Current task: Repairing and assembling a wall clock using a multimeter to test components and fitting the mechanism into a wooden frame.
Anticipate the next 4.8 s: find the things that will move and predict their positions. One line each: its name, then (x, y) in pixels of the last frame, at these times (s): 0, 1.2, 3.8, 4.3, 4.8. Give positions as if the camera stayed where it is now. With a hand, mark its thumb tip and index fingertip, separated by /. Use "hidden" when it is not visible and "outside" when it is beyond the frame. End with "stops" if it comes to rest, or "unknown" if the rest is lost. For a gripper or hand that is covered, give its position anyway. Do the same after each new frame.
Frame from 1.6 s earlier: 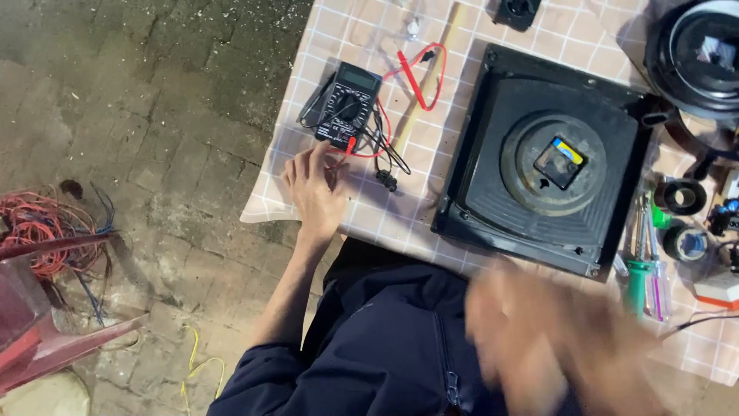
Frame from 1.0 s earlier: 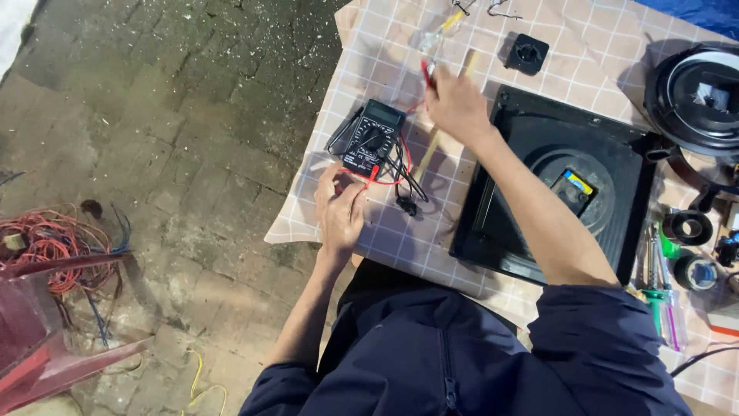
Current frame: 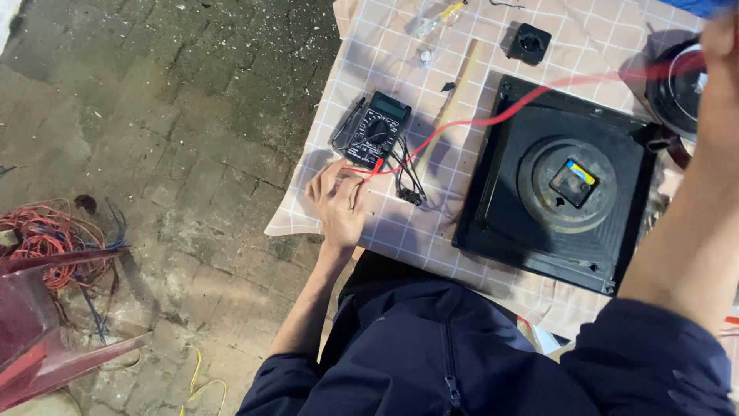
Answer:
red test probe with lead: (691, 62) (432, 115) (445, 125) stops
black test probe with lead: (348, 120) (344, 120) hidden hidden (722, 333)
left hand: (366, 182)/(361, 181) (335, 137)/(328, 130) (423, 196)/(426, 185) (390, 209)/(404, 210) (376, 152)/(378, 142)
right hand: (720, 31)/(722, 38) (423, 131)/(430, 114) unknown

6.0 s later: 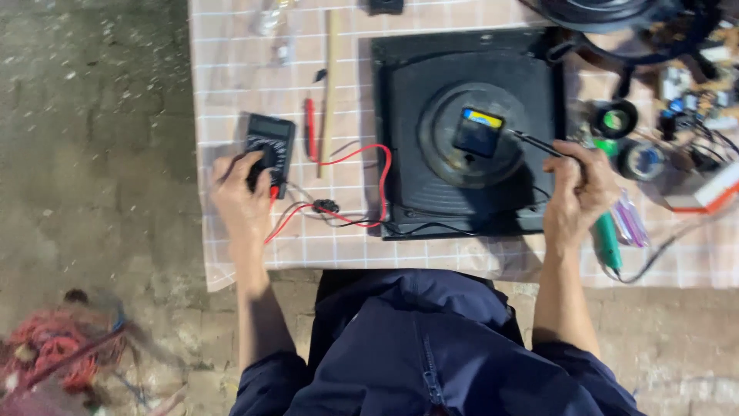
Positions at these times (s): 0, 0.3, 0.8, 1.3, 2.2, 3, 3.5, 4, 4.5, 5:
black digital multimeter: (266, 155) (262, 157) (284, 171) (280, 166) (278, 167) (280, 167) (280, 169) (272, 173) (265, 173) (286, 175)
black test probe with lead: (540, 144) (538, 151) (537, 156) (528, 156) (513, 135) (504, 137) stops
left hand: (265, 170)/(259, 152) (259, 170)/(255, 153) (283, 187)/(273, 168) (282, 181)/(275, 168) (281, 182)/(275, 168) (278, 180)/(280, 168) (278, 186)/(282, 166) (261, 184)/(258, 169) (213, 200)/(208, 186) (300, 210)/(263, 191)
right hand: (569, 158)/(553, 152) (569, 161)/(554, 153) (572, 167)/(563, 160) (567, 168)/(554, 159) (532, 143)/(523, 140) (523, 148)/(523, 142) stops

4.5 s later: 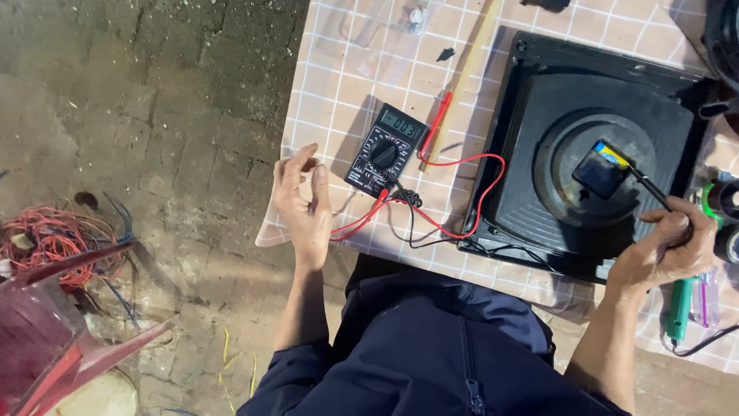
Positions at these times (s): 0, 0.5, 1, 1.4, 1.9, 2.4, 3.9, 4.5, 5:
black digital multimeter: (386, 151) (393, 156) (403, 163) (404, 163) (404, 163) (400, 162) (398, 160) (401, 161) (404, 164)
black test probe with lead: (652, 190) (650, 188) (654, 191) (655, 191) (656, 191) (656, 191) (663, 193) (666, 200) (666, 199)
left hand: (323, 164)/(320, 147) (390, 194)/(360, 164) (401, 197)/(373, 175) (402, 197)/(373, 176) (402, 197)/(373, 176) (393, 197)/(366, 170) (400, 166)/(383, 168) (402, 166)/(389, 170) (415, 201)/(375, 151)
right hand: (682, 215)/(669, 202) (677, 214)/(667, 203) (682, 214)/(671, 206) (681, 215)/(670, 206) (684, 215)/(671, 206) (683, 216)/(670, 206) (693, 219)/(675, 206) (706, 222)/(677, 209) (705, 224)/(684, 211)

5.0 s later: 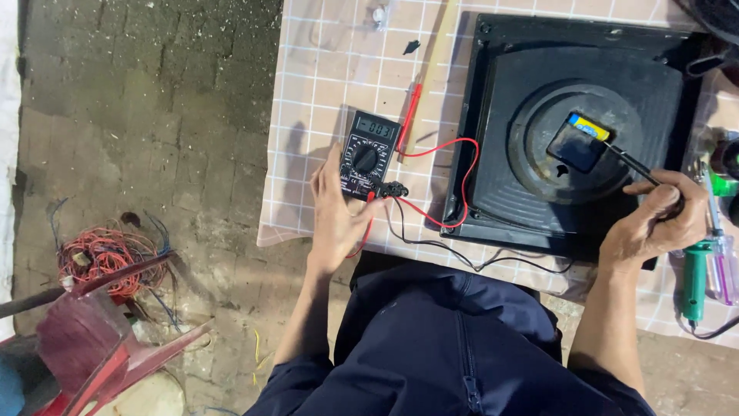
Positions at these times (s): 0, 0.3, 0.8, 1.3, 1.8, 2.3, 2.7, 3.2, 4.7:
black digital multimeter: (367, 156) (376, 157) (378, 158) (376, 156) (378, 124) (373, 121) (372, 123) (374, 124) (384, 128)
left hand: (384, 191)/(340, 146) (378, 195)/(360, 165) (377, 191)/(363, 170) (375, 190)/(358, 166) (382, 166)/(360, 133) (383, 164)/(350, 122) (359, 139)/(346, 123) (375, 125)/(367, 124) (392, 125)/(371, 133)

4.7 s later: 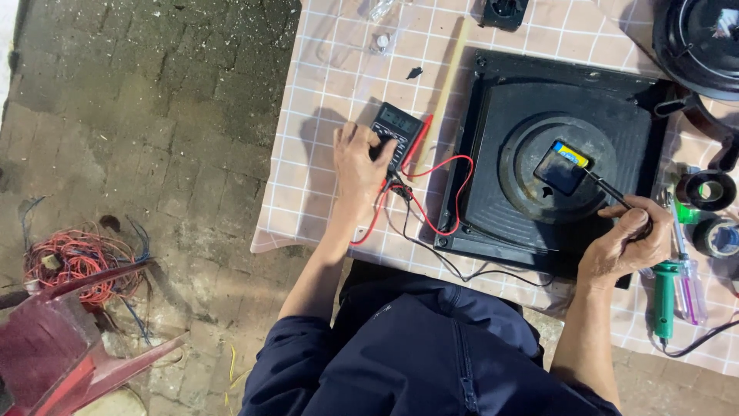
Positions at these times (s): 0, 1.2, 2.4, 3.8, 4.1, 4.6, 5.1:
black digital multimeter: (386, 143) (397, 151) (397, 154) (396, 150) (396, 151) (396, 151) (411, 163)
black test probe with lead: (611, 192) (609, 189) (613, 196) (607, 189) (609, 190) (611, 191) (631, 203)
left hand: (393, 141)/(373, 147) (402, 149)/(383, 155) (393, 145)/(382, 159) (393, 162)/(394, 146) (390, 162)/(394, 148) (384, 156)/(389, 145) (416, 166)/(422, 155)

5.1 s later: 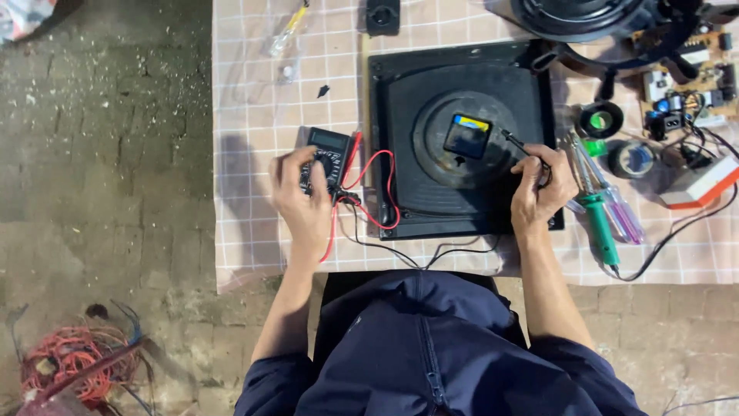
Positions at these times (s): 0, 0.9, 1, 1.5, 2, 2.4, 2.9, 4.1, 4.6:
black digital multimeter: (323, 164) (323, 166) (323, 166) (323, 166) (323, 166) (323, 166) (323, 166) (323, 174) (328, 182)
black test probe with lead: (521, 146) (284, 97) (273, 101) (306, 134) (305, 142) stops
left hand: (319, 163)/(319, 151) (276, 111)/(285, 118) (273, 114)/(275, 120) (301, 132)/(296, 131) (285, 126)/(281, 129) (443, 241)/(448, 213) (396, 244)/(397, 231) (277, 229)/(276, 223) (312, 216)/(309, 198)
right hand: (535, 149)/(525, 148) (491, 225)/(487, 212) (534, 223)/(532, 211) (597, 245)/(619, 227) (605, 230)/(620, 219) (583, 230)/(593, 219) (586, 233)/(593, 223) (557, 210)/(565, 195) (562, 210)/(564, 193)

